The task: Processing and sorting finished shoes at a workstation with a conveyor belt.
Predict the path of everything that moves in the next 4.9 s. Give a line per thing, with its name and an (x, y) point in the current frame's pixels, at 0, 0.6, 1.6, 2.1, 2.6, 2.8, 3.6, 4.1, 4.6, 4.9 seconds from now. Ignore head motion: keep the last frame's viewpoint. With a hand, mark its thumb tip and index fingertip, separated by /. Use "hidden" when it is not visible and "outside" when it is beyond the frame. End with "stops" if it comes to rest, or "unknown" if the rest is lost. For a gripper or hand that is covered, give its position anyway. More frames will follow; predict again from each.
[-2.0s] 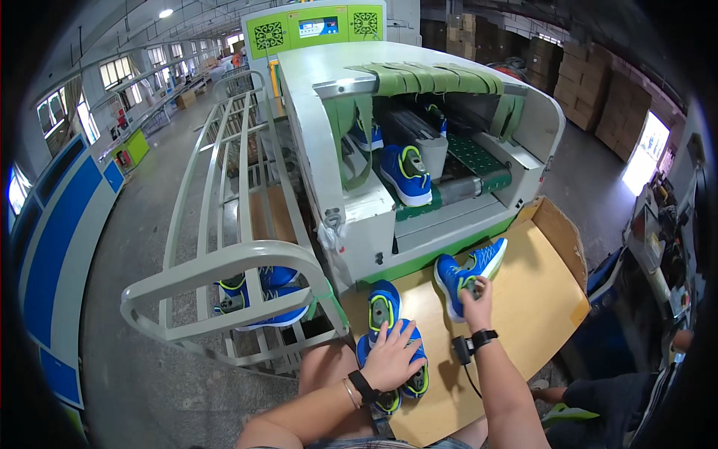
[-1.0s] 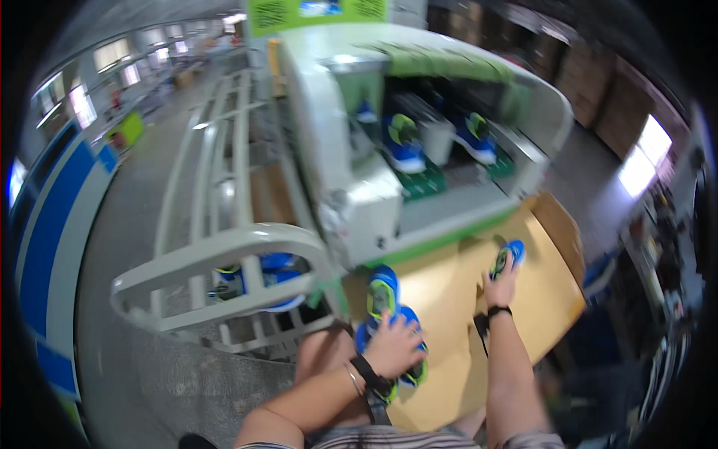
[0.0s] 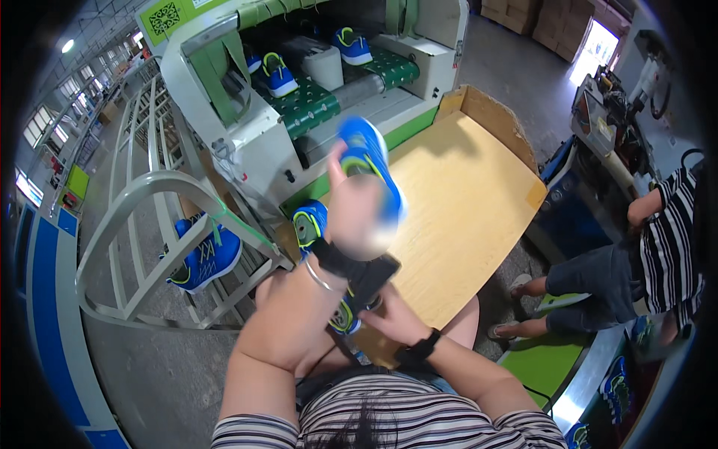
blue sneaker with lime trim: (370, 174) (301, 99) (286, 76) stops
blue sneaker with lime trim: (310, 224) (310, 224) (310, 224) (354, 237) (387, 249) (400, 254) (383, 184) (309, 92) (287, 84) (287, 84)
blue sneaker with lime trim: (368, 301) (432, 232) (362, 48) stops
blue sneaker with lime trim: hidden (461, 166) (447, 175) (451, 184) (418, 222) (439, 238) (408, 270) (421, 261) (386, 47) (359, 46)
left hand: (379, 180)/(346, 144) (304, 80)/(278, 69) (359, 285)/(350, 253) (359, 227)/(328, 197) (379, 244)/(368, 242) (385, 253)/(387, 251) (342, 180)/(361, 165) (289, 95)/(321, 103) (353, 159)/(375, 162) (348, 249)/(349, 236)
right hand: (363, 313)/(367, 279) (454, 241)/(460, 224) (416, 188)/(454, 161) (431, 175)/(444, 168) (425, 246)/(422, 242) (442, 256)/(444, 251) (412, 277)/(429, 245) (438, 286)/(449, 254) (400, 64)/(412, 42) (370, 99)/(373, 76)

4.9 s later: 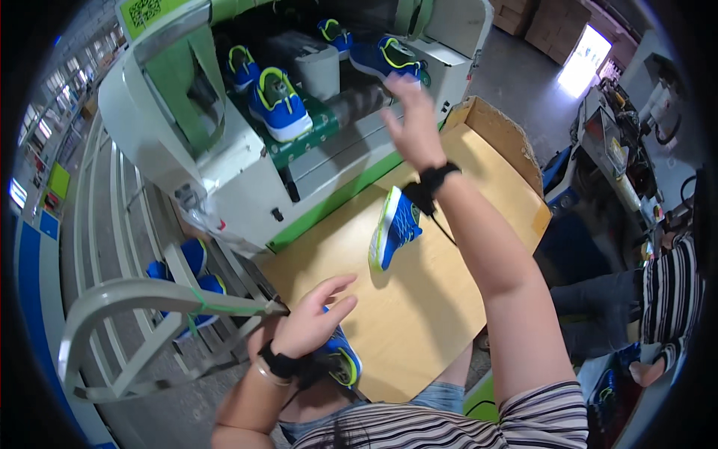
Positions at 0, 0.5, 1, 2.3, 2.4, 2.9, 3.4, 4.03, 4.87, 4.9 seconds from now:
blue sneaker with lime trim: (337, 350) (330, 336) (398, 326) (313, 105) (283, 94) stops
blue sneaker with lime trim: (395, 227) (408, 310) (453, 300) (399, 325) (403, 327) (421, 53) (353, 46) stops
blue sneaker with lime trim: hidden hidden hidden (432, 170) (432, 170) (432, 170) (432, 170) (389, 301) (402, 291) (404, 293)
left hand: (355, 302)/(354, 281) (333, 336)/(309, 308) (360, 326)/(352, 298) (320, 132)/(347, 127) (305, 137)/(334, 137) (349, 219)/(367, 214) (367, 219)/(381, 217) (340, 226)/(351, 221) (333, 221)/(343, 216) (333, 222)/(343, 216)
right hand: (383, 113)/(389, 84) (417, 313)/(434, 277) (452, 309)/(455, 278) (405, 351)/(418, 318) (411, 344)/(423, 314) (444, 72)/(459, 58) (464, 122)/(466, 134) (376, 314)/(376, 294) (412, 319)/(407, 297) (416, 319)/(411, 298)

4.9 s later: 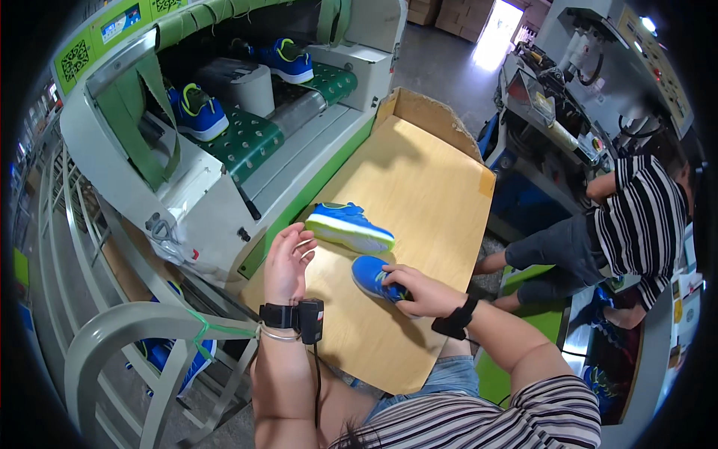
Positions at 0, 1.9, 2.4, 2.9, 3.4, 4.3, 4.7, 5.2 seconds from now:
blue sneaker with lime trim: (379, 280) (390, 313) stops
blue sneaker with lime trim: (350, 228) (412, 276) (411, 272) (406, 274) (405, 274) (411, 283) stops
blue sneaker with lime trim: hidden hidden hidden (385, 151) (385, 151) (389, 170) (391, 220) (340, 215)
left hand: (292, 234)/(299, 227) (358, 267)/(360, 260) (359, 266)/(360, 260) (373, 276)/(372, 268) (371, 269)/(372, 263) (372, 256)/(370, 248) (370, 251)/(370, 245) (331, 248)/(372, 228)
right hand: (399, 302)/(387, 284) (395, 296)/(401, 270) (395, 293)/(403, 269) (403, 296)/(410, 272) (402, 287)/(408, 274) (392, 187)/(403, 161) (404, 236)/(410, 213) (406, 267)/(402, 233)

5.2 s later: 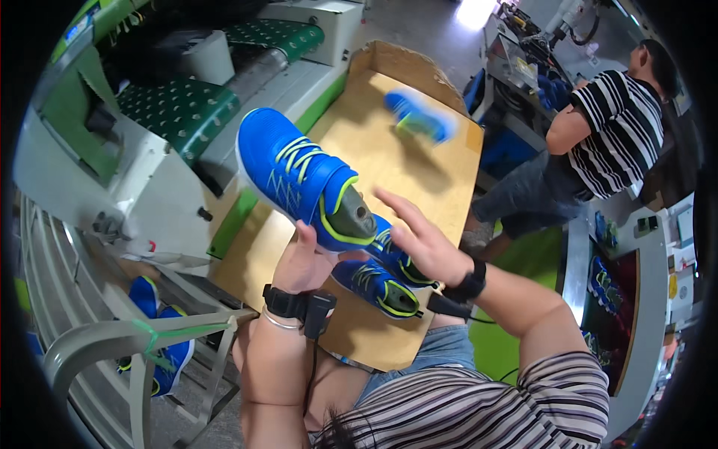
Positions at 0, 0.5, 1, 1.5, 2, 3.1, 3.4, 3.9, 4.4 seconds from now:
blue sneaker with lime trim: (377, 287) (377, 287) (377, 287) (377, 287) (377, 287) (377, 287) (374, 282) (388, 163) (291, 22)
blue sneaker with lime trim: (398, 256) (390, 246) (404, 247) (329, 19) outside stops
blue sneaker with lime trim: (303, 180) (207, 96) (124, 62) stops
blue sneaker with lime trim: (421, 116) (421, 116) (421, 116) (421, 116) (421, 116) (207, 120) (194, 111) (169, 102) (154, 73)
left hand: (296, 219)/(346, 192) (178, 117)/(233, 93) (204, 141)/(234, 124) (278, 199)/(287, 188) (263, 203)/(268, 190) (261, 197)/(267, 161) (233, 201)/(250, 159) (215, 197)/(229, 156) (224, 187)/(226, 142)
right hand: (388, 235)/(381, 194) (401, 274)/(410, 236) (409, 261)/(415, 231) (358, 35)/(368, 17) (278, 99)/(269, 67) (239, 131)/(251, 82) (352, 282)/(347, 205) (411, 172)/(411, 146) (306, 10)/outside

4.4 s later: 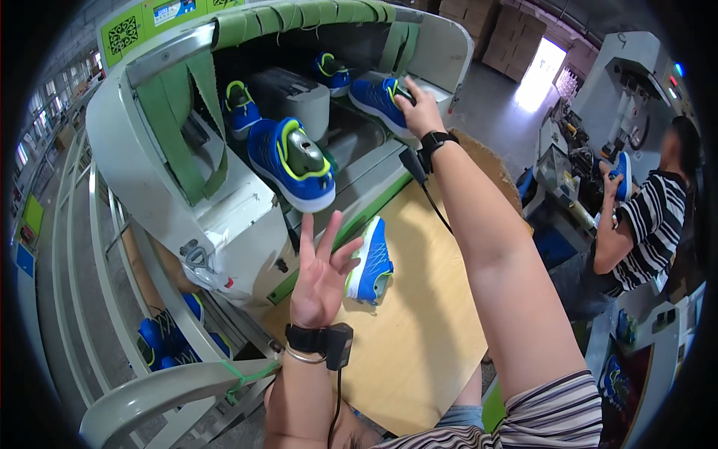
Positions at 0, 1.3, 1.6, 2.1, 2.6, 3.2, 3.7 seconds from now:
blue sneaker with lime trim: (384, 107) (356, 91) stops
blue sneaker with lime trim: (370, 260) (422, 329) (424, 331) (421, 339) (421, 339) (421, 339) (381, 322)
blue sneaker with lime trim: hidden (587, 193) (587, 193) (587, 193) (375, 250) (410, 285) (318, 209)
left hand: (315, 261)/(313, 212) (324, 265)/(338, 245) (320, 264)/(334, 244) (322, 264)/(336, 245) (326, 258)/(337, 246) (367, 279)/(418, 294) (305, 239)/(338, 222)
right hand: (398, 97)/(410, 80) (381, 342)/(395, 305) (382, 342)/(395, 305) (395, 309)/(396, 286) (395, 270)/(404, 243) (424, 274)/(454, 256) (384, 345)/(397, 310)

